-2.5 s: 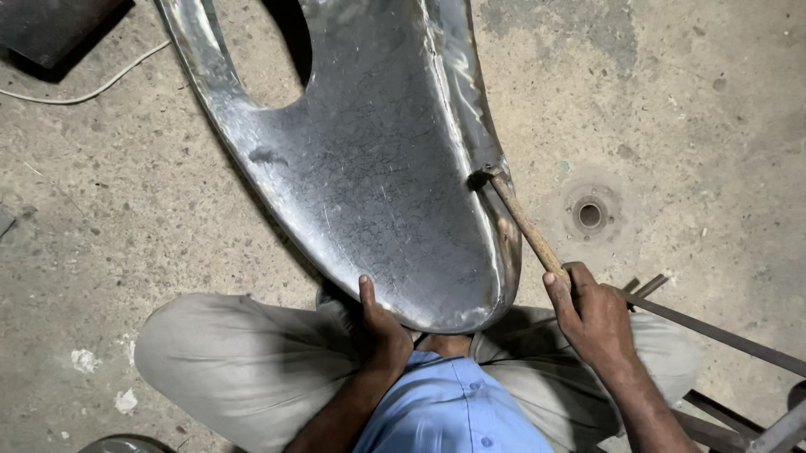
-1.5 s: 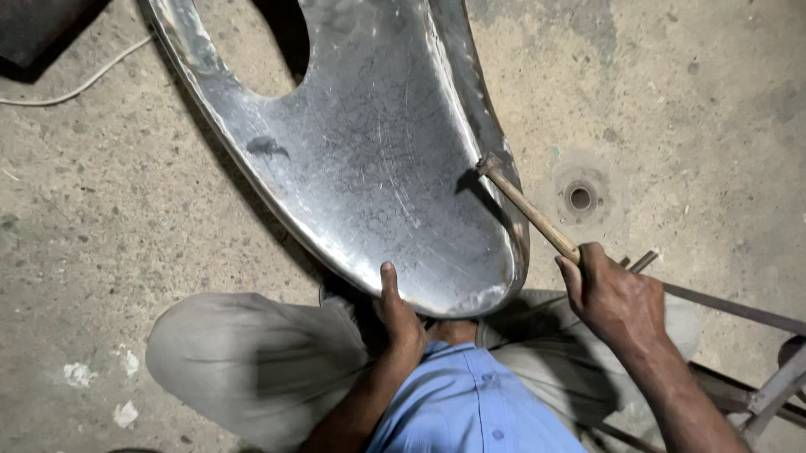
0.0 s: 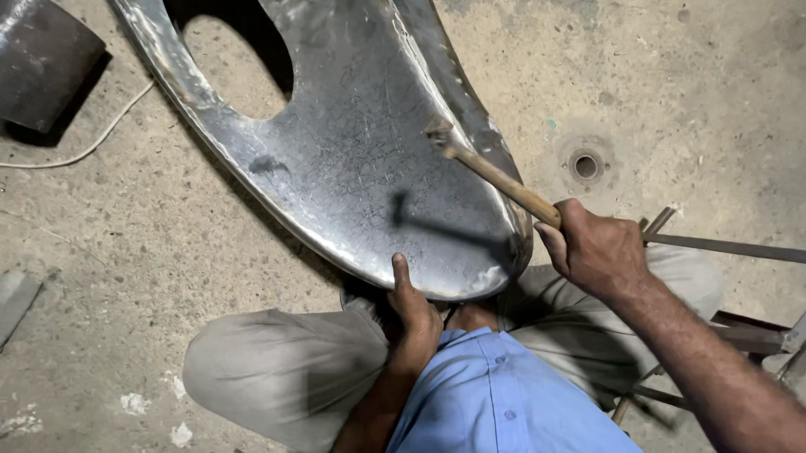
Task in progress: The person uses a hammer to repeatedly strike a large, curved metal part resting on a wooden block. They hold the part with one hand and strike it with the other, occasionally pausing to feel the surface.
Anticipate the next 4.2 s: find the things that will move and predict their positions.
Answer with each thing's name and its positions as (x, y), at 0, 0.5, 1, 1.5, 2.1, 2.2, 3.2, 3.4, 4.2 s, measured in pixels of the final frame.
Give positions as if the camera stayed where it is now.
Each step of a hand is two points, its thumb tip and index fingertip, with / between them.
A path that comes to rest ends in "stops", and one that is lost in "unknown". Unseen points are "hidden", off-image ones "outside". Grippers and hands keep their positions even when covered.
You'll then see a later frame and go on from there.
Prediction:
large curved metal part with oval hole: (346, 107) (341, 135) (340, 115) (339, 113) (311, 111) (321, 112) (348, 99) (325, 98) (305, 90)
small thin-handled hammer: (495, 176) (502, 188) (493, 152) (474, 162) (554, 169) (560, 181) (526, 192) (513, 193) (496, 192)
left hand: (398, 265)/(409, 271) (399, 271)/(405, 269) (396, 267)/(401, 266) (390, 267)/(395, 263) (366, 275)/(316, 277) (386, 267)/(341, 251) (403, 178)/(431, 149) (358, 103)/(379, 63) (384, 119)/(407, 90)
right hand: (539, 229)/(565, 219) (542, 234)/(564, 233) (533, 211)/(560, 201) (510, 207)/(539, 205) (532, 231)/(542, 236) (534, 235)/(539, 241) (514, 237)/(515, 247) (502, 237)/(501, 244) (490, 234)/(487, 235)

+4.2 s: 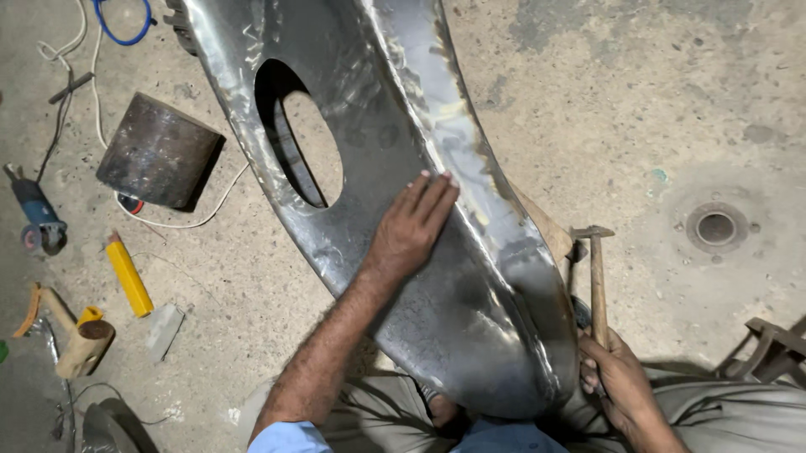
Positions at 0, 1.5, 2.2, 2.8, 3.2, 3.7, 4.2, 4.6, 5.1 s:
large curved metal part with oval hole: (384, 182) (384, 182) (369, 179) (358, 180) (346, 162) (349, 167) (365, 165) (363, 163) (365, 176)
small thin-handled hammer: (597, 287) (582, 281) (579, 301) (584, 289) (560, 256) (545, 303) (577, 324) (599, 335) (540, 323)
left hand: (437, 221)/(457, 194) (470, 326)/(493, 285) (360, 317)/(376, 320) (342, 317)/(365, 294) (336, 306)/(358, 284) (352, 314)/(366, 290) (363, 312)/(376, 297) stops
right hand: (582, 340)/(580, 340) (565, 348)/(572, 347) (533, 373)/(545, 361) (526, 358)/(543, 344) (508, 321)/(518, 313) (556, 388)/(568, 375) (588, 434)/(600, 406) (569, 436)/(602, 434) (558, 422)/(584, 420)

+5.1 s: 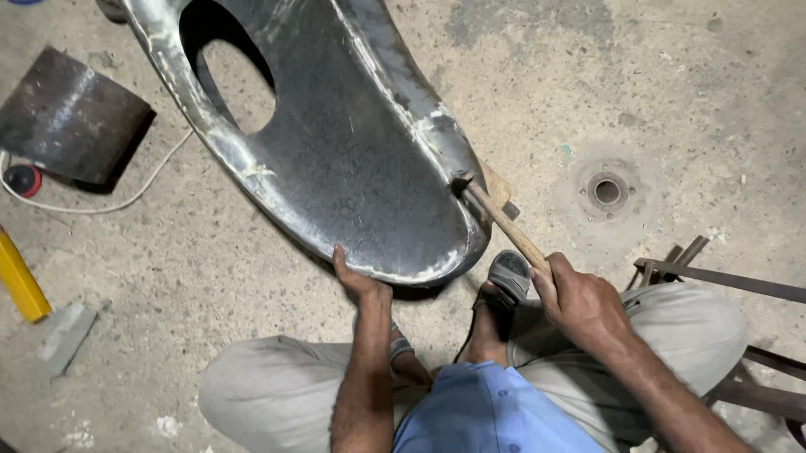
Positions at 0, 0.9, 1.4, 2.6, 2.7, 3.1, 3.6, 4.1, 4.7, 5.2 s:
large curved metal part with oval hole: (321, 120) (342, 91) (335, 107) (321, 91) (311, 89) (324, 87) (306, 93) (309, 90) (299, 111) (309, 113)
small thin-handled hammer: (504, 223) (535, 198) stops
heavy thick-handled hammer: (510, 211) (510, 211) (510, 211) (510, 211) (510, 211) (510, 211) (510, 211) (488, 203) (518, 219) (475, 208)
left hand: (337, 248)/(346, 236) (369, 243)/(382, 238) (363, 265)/(378, 249) (352, 247)/(369, 226) (349, 244)/(367, 222) (351, 238)/(363, 222) (346, 235)/(349, 224) (355, 240)/(364, 225) (339, 234)/(352, 237) (334, 232)/(352, 226)
right hand: (534, 282)/(553, 278) (474, 222)/(489, 209) (501, 197)/(505, 189) (465, 232)/(427, 226) (466, 228)/(428, 223) (469, 226)/(432, 220) (465, 236)/(475, 230) (459, 228)/(464, 232) (537, 277)/(533, 248) (507, 256)/(515, 234)

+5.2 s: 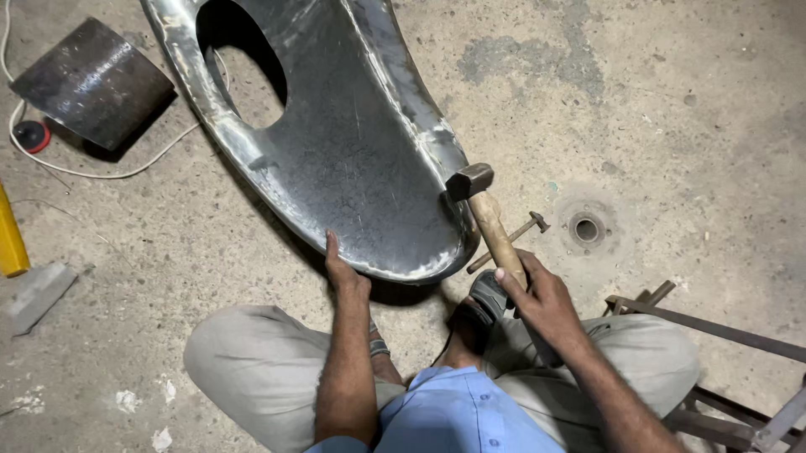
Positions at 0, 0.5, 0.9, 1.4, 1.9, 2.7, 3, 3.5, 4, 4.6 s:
large curved metal part with oval hole: (330, 113) (338, 111) (337, 131) (340, 117) (337, 112) (336, 125) (336, 121) (337, 126) (337, 125) (349, 138)
heavy thick-handled hammer: (487, 220) (533, 198) (512, 220) (499, 210) (515, 196) (506, 212) (492, 192) (494, 209) (463, 195) (520, 186)
left hand: (330, 230)/(343, 230) (332, 227)/(339, 234) (331, 233)/(343, 227) (332, 231)/(335, 234) (336, 233)/(336, 237) (333, 241)/(347, 234) (337, 243)/(344, 243) (334, 242)/(347, 236) (337, 243)/(342, 247) (340, 250)/(354, 241)
right hand: (502, 272)/(509, 255) (523, 266)/(532, 248) (517, 271)/(529, 260) (507, 262)/(521, 244) (518, 251)/(533, 235) (518, 253)/(530, 240) (512, 244)/(518, 238) (512, 244)/(526, 233) (497, 237)/(509, 227) (529, 227)/(532, 227)

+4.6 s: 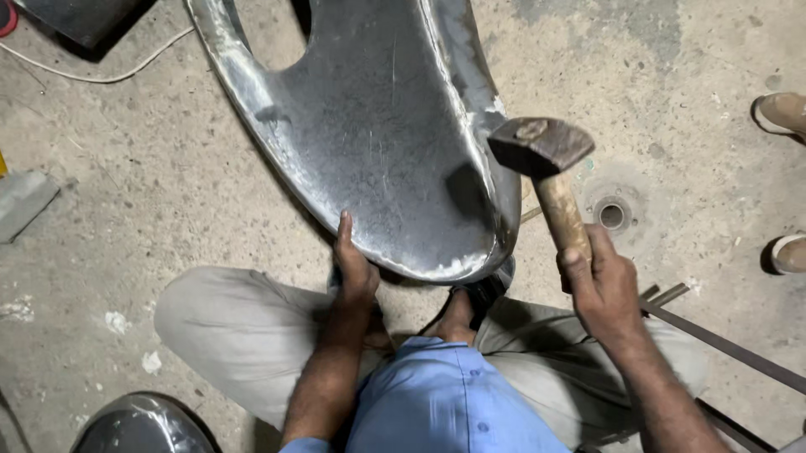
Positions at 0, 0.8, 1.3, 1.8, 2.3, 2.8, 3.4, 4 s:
large curved metal part with oval hole: (363, 101) (351, 96) (352, 94) (350, 81) (344, 77) (347, 82) (360, 111) (362, 100)
heavy thick-handled hammer: (554, 189) (525, 219) (555, 224) (555, 231) (551, 259) (520, 247) (539, 238) (589, 245)
left hand: (342, 229)/(358, 217) (331, 211)/(344, 200) (329, 208)/(342, 196) (325, 205)/(330, 197) (324, 208)/(333, 195) (330, 207)/(332, 200) (340, 209)/(343, 204) (343, 217)/(343, 211)
right hand: (562, 247)/(562, 242) (546, 275)/(555, 269) (560, 302)/(565, 287) (551, 299)/(561, 284) (548, 305)/(566, 282) (540, 293)/(560, 272) (560, 301)/(556, 299) (587, 309)/(587, 297)

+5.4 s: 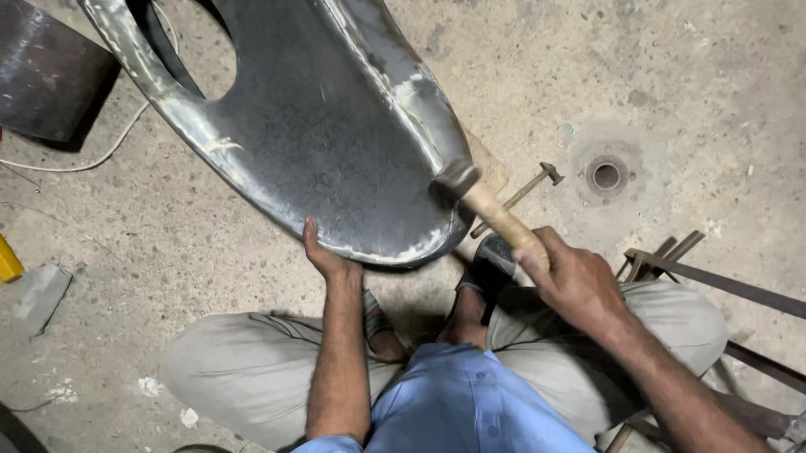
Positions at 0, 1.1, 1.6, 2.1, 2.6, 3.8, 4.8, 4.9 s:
large curved metal part with oval hole: (296, 101) (317, 122) (321, 120) (327, 117) (328, 111) (275, 86) (276, 82) (284, 75)
heavy thick-handled hammer: (485, 208) (636, 252) (478, 186) (484, 158) (500, 160) (472, 193) (501, 133) (522, 145)
left hand: (308, 222)/(316, 212) (314, 222)/(322, 212) (329, 217)/(337, 212) (334, 211)/(346, 204) (332, 213)/(343, 205) (296, 223)/(310, 203) stops
right hand: (525, 261)/(539, 243) (568, 293)/(576, 270) (511, 233)/(539, 201) (519, 224)/(553, 201) (518, 235)/(552, 209) (501, 239)/(520, 217) (531, 199)/(525, 203) (534, 199)/(532, 205)

